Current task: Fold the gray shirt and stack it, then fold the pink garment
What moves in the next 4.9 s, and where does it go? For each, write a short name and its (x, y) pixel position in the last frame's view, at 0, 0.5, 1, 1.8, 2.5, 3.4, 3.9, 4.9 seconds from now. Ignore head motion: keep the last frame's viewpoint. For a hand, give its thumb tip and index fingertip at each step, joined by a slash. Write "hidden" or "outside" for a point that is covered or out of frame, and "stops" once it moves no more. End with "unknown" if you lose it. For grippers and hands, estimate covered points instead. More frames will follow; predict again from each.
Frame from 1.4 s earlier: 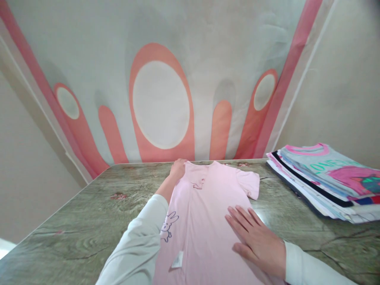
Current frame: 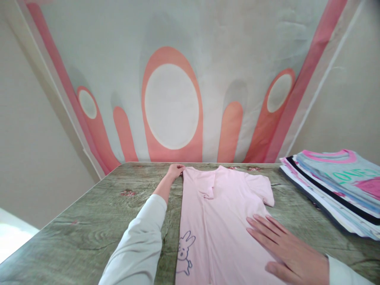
pink bunny-print T-shirt: (221, 222) (225, 220) (226, 227) (226, 226) (227, 225) (224, 224) (219, 225) (222, 231)
left hand: (186, 167)/(185, 166) (200, 172)/(205, 170) (217, 182)/(215, 174) (217, 182)/(214, 173) (216, 181)/(216, 177) (215, 176)/(216, 175) (216, 172)/(211, 167) (218, 178)/(216, 171)

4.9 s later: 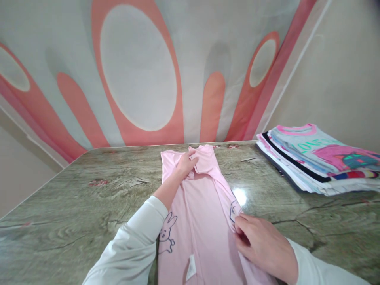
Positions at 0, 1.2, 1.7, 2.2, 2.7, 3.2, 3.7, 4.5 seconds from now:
pink bunny-print T-shirt: (201, 207) (192, 207) (193, 206) stops
left hand: (198, 159)/(196, 152) (184, 159)/(185, 155) (183, 160)/(182, 158) (181, 160)/(183, 154) (182, 159)/(184, 156) (178, 156)/(182, 153) (176, 155)/(181, 153) (180, 157)/(184, 155)
right hand: (240, 236)/(242, 240) (213, 249)/(219, 252) (213, 248)/(217, 249) (217, 218)/(216, 217) (209, 155)/(207, 146) (204, 150)/(200, 146) stops

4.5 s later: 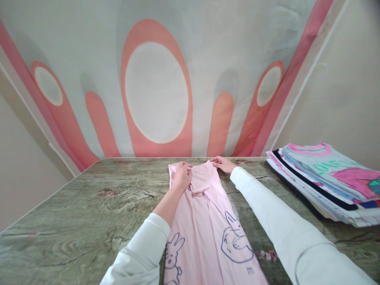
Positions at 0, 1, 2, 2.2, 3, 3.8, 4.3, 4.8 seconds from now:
left hand: (189, 170)/(193, 168) (208, 179)/(210, 176) (191, 175)/(193, 168) (190, 173)/(192, 167) (189, 171)/(193, 169) (211, 199)/(209, 202) (212, 203)/(212, 203) (207, 202)/(206, 205)
right hand: (213, 165)/(211, 162) (213, 165)/(210, 162) (212, 164)/(212, 163) (212, 165)/(213, 165) (212, 165)/(213, 165) (209, 176)/(206, 170) (211, 175)/(208, 168) (211, 174)/(209, 167)

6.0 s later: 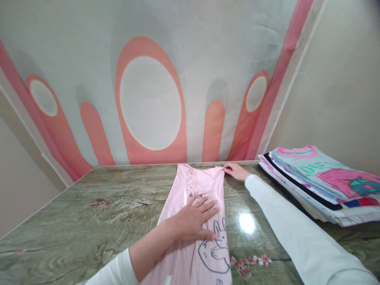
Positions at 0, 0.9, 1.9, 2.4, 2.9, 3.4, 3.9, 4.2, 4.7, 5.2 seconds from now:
pink bunny-print T-shirt: (196, 224) (196, 221) (201, 214) (202, 215) (202, 215) (202, 214) (202, 213) (204, 212) (204, 210) (204, 208)
left hand: (217, 238)/(221, 209) (217, 230)/(218, 207) (210, 221)/(206, 221) (205, 201)/(206, 203) (205, 201)/(206, 205) (205, 199)/(207, 195) (207, 202)/(205, 190) (207, 209)/(207, 191) (209, 207)/(208, 191) (204, 211)/(207, 192)
right hand: (225, 170)/(223, 171) (221, 168)/(221, 169) (222, 166)/(224, 161) (223, 165)/(224, 161) (223, 165)/(224, 161) (225, 165)/(226, 161) (226, 166)/(227, 161) (227, 165)/(228, 161) stops

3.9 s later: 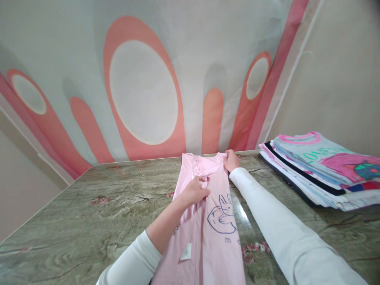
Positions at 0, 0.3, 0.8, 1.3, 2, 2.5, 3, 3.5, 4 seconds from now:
left hand: (208, 194)/(206, 181) (208, 200)/(207, 183) (209, 199)/(209, 183) (205, 202)/(208, 184) (205, 202)/(208, 187) (210, 208)/(210, 191) (243, 229)/(242, 215) (295, 220)/(292, 221) outside
right hand: (226, 157)/(227, 152) (227, 156)/(228, 152) (229, 156)/(231, 151) (229, 155)/(230, 152) (219, 189)/(216, 177) (223, 185)/(221, 176) (220, 173)/(219, 167) (240, 152)/(242, 149) (237, 153)/(235, 149)

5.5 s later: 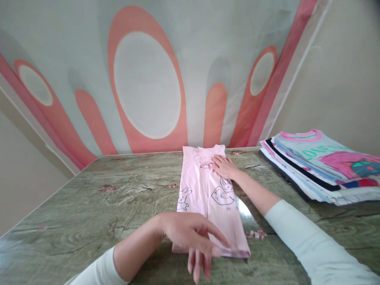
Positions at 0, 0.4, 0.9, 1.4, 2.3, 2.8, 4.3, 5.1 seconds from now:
pink bunny-print T-shirt: (206, 188) (206, 188) (206, 188) (203, 183) (204, 184) (202, 183) (204, 189) (200, 219)
left hand: (225, 247)/(232, 249) (214, 212)/(221, 198) (214, 203)/(218, 194) (212, 190)/(211, 176) (211, 186)/(209, 175) (203, 181)/(209, 178) (213, 196)/(212, 181) (210, 244)/(214, 217)
right hand: (212, 165)/(212, 159) (217, 171)/(213, 165) (239, 233)/(226, 217) (249, 237)/(231, 224) (252, 235)/(239, 230) (223, 235)/(217, 234) (216, 175)/(215, 165) (223, 216)/(217, 194)

